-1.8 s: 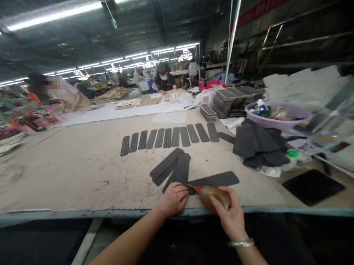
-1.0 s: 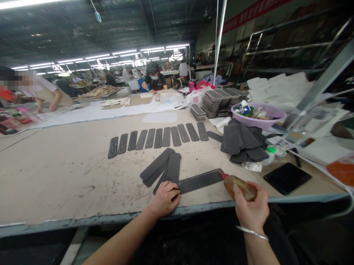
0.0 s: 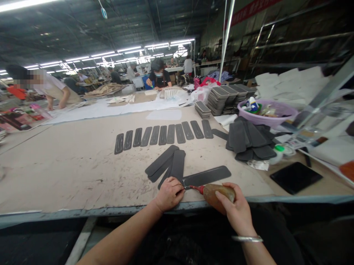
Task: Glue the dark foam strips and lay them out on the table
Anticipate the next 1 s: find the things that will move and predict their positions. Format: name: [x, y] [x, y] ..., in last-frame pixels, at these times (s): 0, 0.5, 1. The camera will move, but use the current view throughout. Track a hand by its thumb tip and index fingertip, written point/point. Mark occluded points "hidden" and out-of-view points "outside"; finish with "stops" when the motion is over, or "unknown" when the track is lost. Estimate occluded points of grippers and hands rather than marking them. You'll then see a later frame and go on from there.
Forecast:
amber glue bottle with red nozzle: [218, 195] [243, 190] [241, 188]
right hand: [219, 191]/[224, 186] [242, 187]/[252, 184] [239, 184]/[249, 182]

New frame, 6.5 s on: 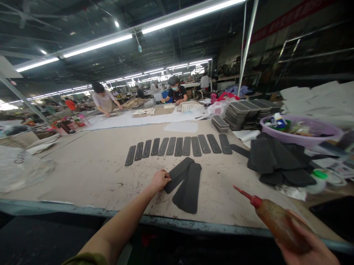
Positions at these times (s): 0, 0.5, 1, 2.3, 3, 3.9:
amber glue bottle with red nozzle: hidden hidden hidden [256, 211] [247, 213] [277, 220]
dark foam strip: [178, 171] [178, 170] [231, 187] [227, 193] stops
left hand: [169, 179]/[170, 178] [167, 175]/[168, 175] [209, 198]/[212, 198] [203, 205]/[205, 205] stops

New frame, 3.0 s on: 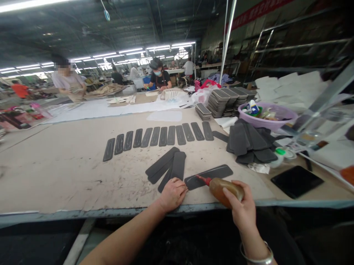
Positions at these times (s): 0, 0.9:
amber glue bottle with red nozzle: [225, 191] [248, 193]
right hand: [227, 188]/[233, 183] [246, 186]/[256, 186]

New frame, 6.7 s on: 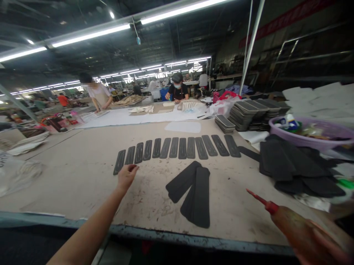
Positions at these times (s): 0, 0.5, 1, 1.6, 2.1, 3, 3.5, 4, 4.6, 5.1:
amber glue bottle with red nozzle: hidden hidden [313, 239] [277, 234] [255, 226] [316, 233] [255, 226] [264, 235] [309, 240] [315, 238]
dark foam strip: [183, 177] [186, 175] [241, 191] [250, 205] stops
left hand: [137, 168]/[136, 167] [173, 185]/[173, 182] [223, 206]/[222, 199] [220, 216]/[221, 216] stops

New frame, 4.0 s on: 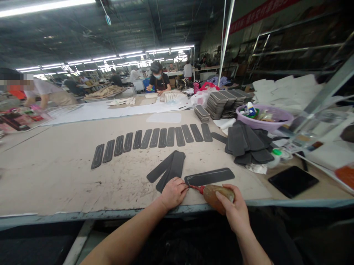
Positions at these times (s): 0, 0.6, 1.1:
amber glue bottle with red nozzle: [217, 196] [244, 193] [248, 191]
right hand: [218, 192]/[224, 187] [243, 190]/[254, 186] [245, 186]/[258, 186]

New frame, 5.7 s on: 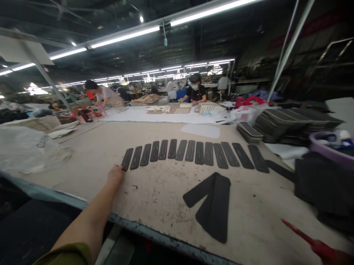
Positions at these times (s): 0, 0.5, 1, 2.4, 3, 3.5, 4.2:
amber glue bottle with red nozzle: hidden hidden outside outside [298, 263] outside [299, 263]
dark foam strip: [200, 191] [200, 191] [203, 184] [301, 240] stops
left hand: [125, 170]/[127, 171] [169, 179]/[168, 177] [187, 191]/[187, 187] [246, 234]/[242, 234] stops

